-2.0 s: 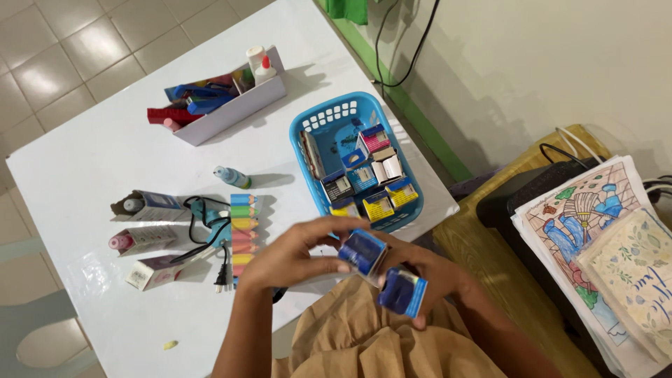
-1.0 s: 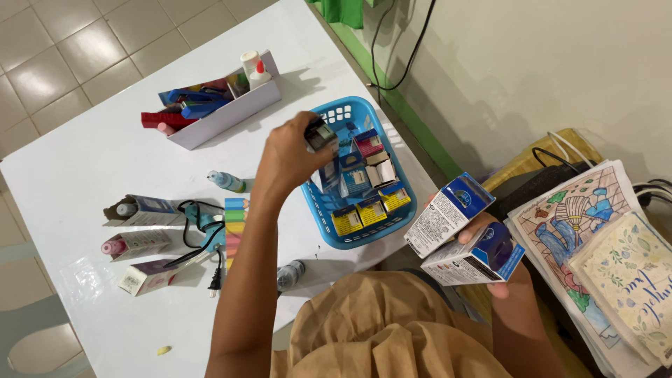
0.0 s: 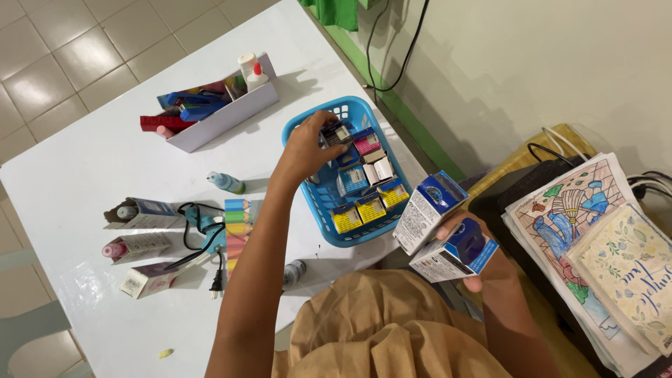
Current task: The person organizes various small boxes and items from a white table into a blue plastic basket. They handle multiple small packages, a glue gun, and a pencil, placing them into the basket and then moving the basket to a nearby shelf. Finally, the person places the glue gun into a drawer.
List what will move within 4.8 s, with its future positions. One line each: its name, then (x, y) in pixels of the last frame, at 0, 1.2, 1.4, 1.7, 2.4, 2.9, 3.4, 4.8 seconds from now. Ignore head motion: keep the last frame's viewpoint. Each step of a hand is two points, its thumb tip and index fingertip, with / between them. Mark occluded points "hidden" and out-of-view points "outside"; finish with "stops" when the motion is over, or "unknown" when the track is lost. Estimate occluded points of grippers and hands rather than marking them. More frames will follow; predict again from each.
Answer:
blue and white ink box with hang tab: (429, 212) (284, 165) (289, 171) (318, 184) (319, 192) stops
blue and white ink box with hang tab: (455, 253) (427, 177) (455, 153) (460, 156) (444, 148) (451, 145) (454, 139) (368, 164)
Epson ink box with white top flaps: (378, 169) (378, 169) (378, 169) (378, 169) (378, 169) (382, 168) (385, 167) (357, 126)
left hand: (343, 149)/(334, 118) (285, 176)/(269, 140) (286, 187)/(282, 151) (300, 198)/(322, 171) (316, 172)/(340, 151) (368, 174)/(398, 158) (371, 181)/(395, 161) (343, 142)/(363, 119)
right hand: (478, 285)/(445, 234) (446, 204)/(431, 143) (470, 170)/(471, 120) (461, 173)/(463, 127) (438, 165)/(445, 127) (442, 164)/(451, 128) (448, 155)/(458, 121) (369, 147)/(368, 128)

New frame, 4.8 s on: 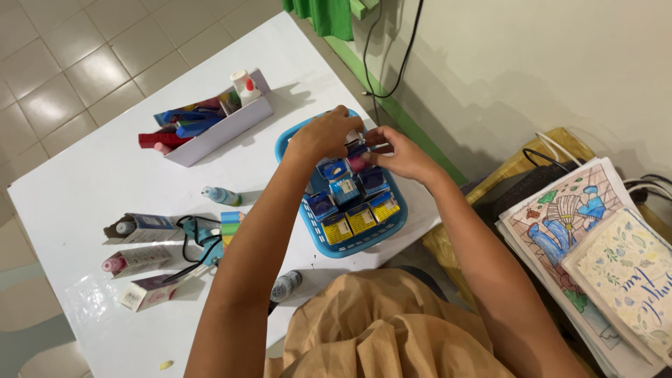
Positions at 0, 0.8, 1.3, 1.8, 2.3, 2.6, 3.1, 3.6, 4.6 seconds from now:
Epson ink box with white top flaps: (355, 136) (343, 123) (343, 123) (343, 123) (343, 123) (336, 128) (349, 105) (392, 87) (254, 114)
open box with pink ink bottle: (135, 261) (135, 261) (143, 243) (125, 251) (296, 127) (301, 101) (299, 97) hidden hidden
left hand: (342, 153)/(361, 129) (252, 243)/(247, 220) (154, 249)/(127, 234) (142, 262)/(106, 245) (302, 142)/(280, 112) (308, 118)/(286, 88) (309, 109)/(292, 87) (341, 143)/(335, 131) (269, 131)/(234, 93)
right hand: (367, 158)/(367, 138) (327, 173)/(329, 153) (319, 181)/(317, 167) (385, 162)/(383, 142) (360, 142)/(330, 102) (353, 145)/(339, 112) (369, 122)/(365, 83) (411, 98)/(414, 54) (327, 161)/(311, 117)

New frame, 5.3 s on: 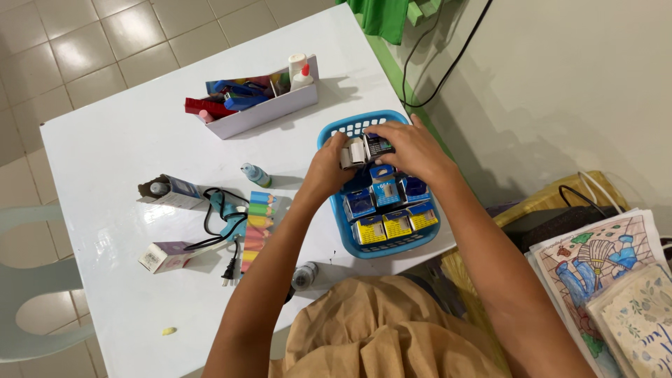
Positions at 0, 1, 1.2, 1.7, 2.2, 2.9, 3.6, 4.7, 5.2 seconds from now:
black-topped ink box: (378, 146) (371, 164) stops
Epson ink box with white top flaps: (353, 153) (342, 163) stops
grey ink bottle: (304, 275) (304, 275) (304, 275) (328, 260) (337, 225) (325, 236) hidden (304, 226) (304, 226)
open box with black ink bottle: (280, 297) (280, 297) (280, 297) (302, 266) (292, 262) (292, 262) (290, 266) (368, 186) (343, 186)
open blue box with grey-capped bottle: (172, 192) (172, 192) (172, 192) (172, 192) (172, 192) (183, 192) (180, 254) (268, 217) (264, 205)
left hand: (355, 171)/(348, 141) (270, 260)/(270, 222) (274, 325)/(275, 268) (300, 280)/(299, 256) (300, 280)/(287, 227) (200, 186)/(170, 178) (196, 255)/(146, 220) (271, 222)/(234, 176) (269, 213)/(230, 163)
right hand: (380, 165)/(368, 131) (325, 256)/(310, 221) (321, 308)/(290, 268) (330, 276)/(322, 251) (338, 248)/(342, 212) (326, 248)/(324, 223) (302, 277)/(284, 253) (379, 202)/(362, 168) (363, 208)/(356, 172)

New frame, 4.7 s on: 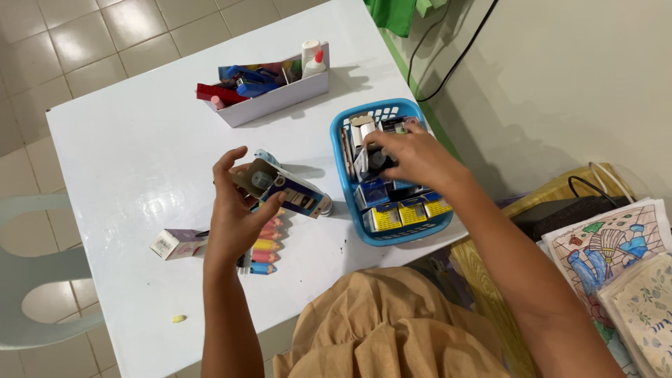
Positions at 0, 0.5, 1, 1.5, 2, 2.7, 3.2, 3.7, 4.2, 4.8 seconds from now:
open box with black ink bottle: (375, 160) (352, 163) stops
open blue box with grey-capped bottle: (281, 188) (276, 174) (391, 78) (386, 91) (368, 96) (372, 84) (369, 101) (372, 110) (378, 107) (382, 104)
left hand: (283, 195)/(245, 150) (282, 185)/(241, 136) (317, 165)/(273, 99) (319, 156)/(300, 123) (321, 156)/(303, 125) (361, 107)/(357, 91) (364, 117)/(359, 106) (365, 117)/(356, 115) (377, 125)/(359, 106) (375, 140)/(361, 137)
right hand: (386, 175)/(368, 142) (372, 179)/(364, 144) (380, 117)/(404, 60) (382, 122)/(383, 84) (378, 131)/(375, 82) (386, 119)/(370, 86) (387, 129)/(389, 114) (385, 131)/(387, 135) (386, 127)/(401, 107) (393, 134)/(396, 136)

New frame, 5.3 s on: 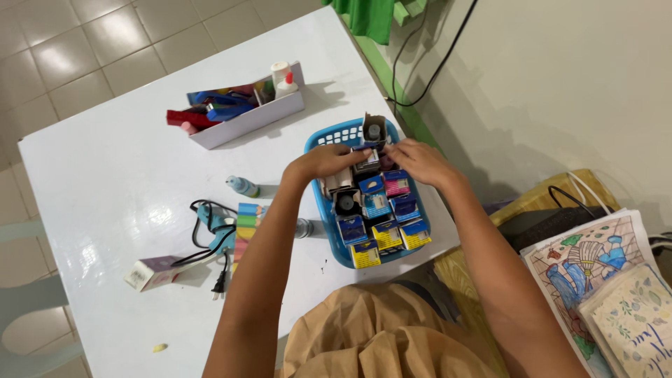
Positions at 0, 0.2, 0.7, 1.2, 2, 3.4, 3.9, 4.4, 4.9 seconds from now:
grey ink bottle: (302, 228) (302, 228) (302, 228) (296, 221) (340, 129) (360, 132) stops
small light blue bottle: (243, 186) (243, 186) (243, 186) (243, 186) (243, 186) (249, 185) (283, 128) (316, 133) (341, 136)
left hand: (368, 155)/(352, 161) (373, 156)/(355, 153) (306, 217)/(300, 180) (305, 229)/(301, 207) (341, 142)/(345, 116) (250, 186)/(251, 173) (278, 131)/(263, 115) (340, 143)/(343, 128) (267, 205)/(264, 187)
right hand: (389, 150)/(392, 153) (398, 137)/(402, 135) (366, 185)/(367, 152) (340, 180)/(342, 149) (336, 196)/(343, 170) (368, 164)/(356, 145) (347, 166)/(343, 156) (349, 166)/(350, 157) (345, 203)/(347, 170)

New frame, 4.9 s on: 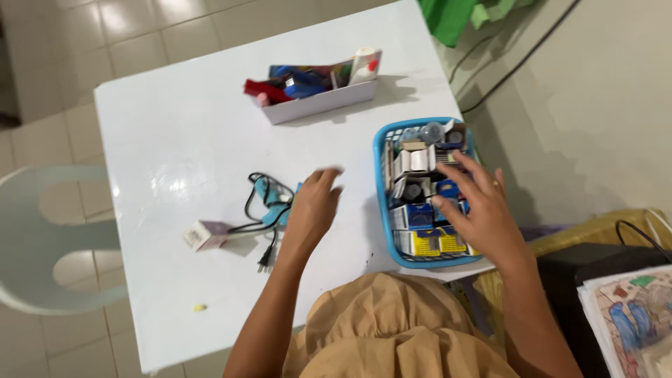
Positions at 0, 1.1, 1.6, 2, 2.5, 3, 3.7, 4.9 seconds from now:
colorful pencil-shaped strip: hidden (343, 226) (330, 236) (339, 239) stops
pink and white box: (207, 234) (207, 234) (226, 231) (285, 182) (365, 160) (394, 149) (423, 137) (412, 139)
left hand: (340, 188)/(340, 170) (333, 251)/(329, 243) (225, 231)/(220, 216) (286, 197)/(268, 169) (359, 173)/(345, 142) (380, 152)/(364, 132) (416, 154)/(426, 127) (399, 151)/(412, 130)
right hand: (434, 200)/(439, 167) (346, 245)/(348, 238) (343, 247)/(353, 212) (428, 214)/(427, 188) (405, 178)/(412, 149) (420, 162)/(427, 149) (423, 160)/(433, 146) (474, 142)/(475, 126)

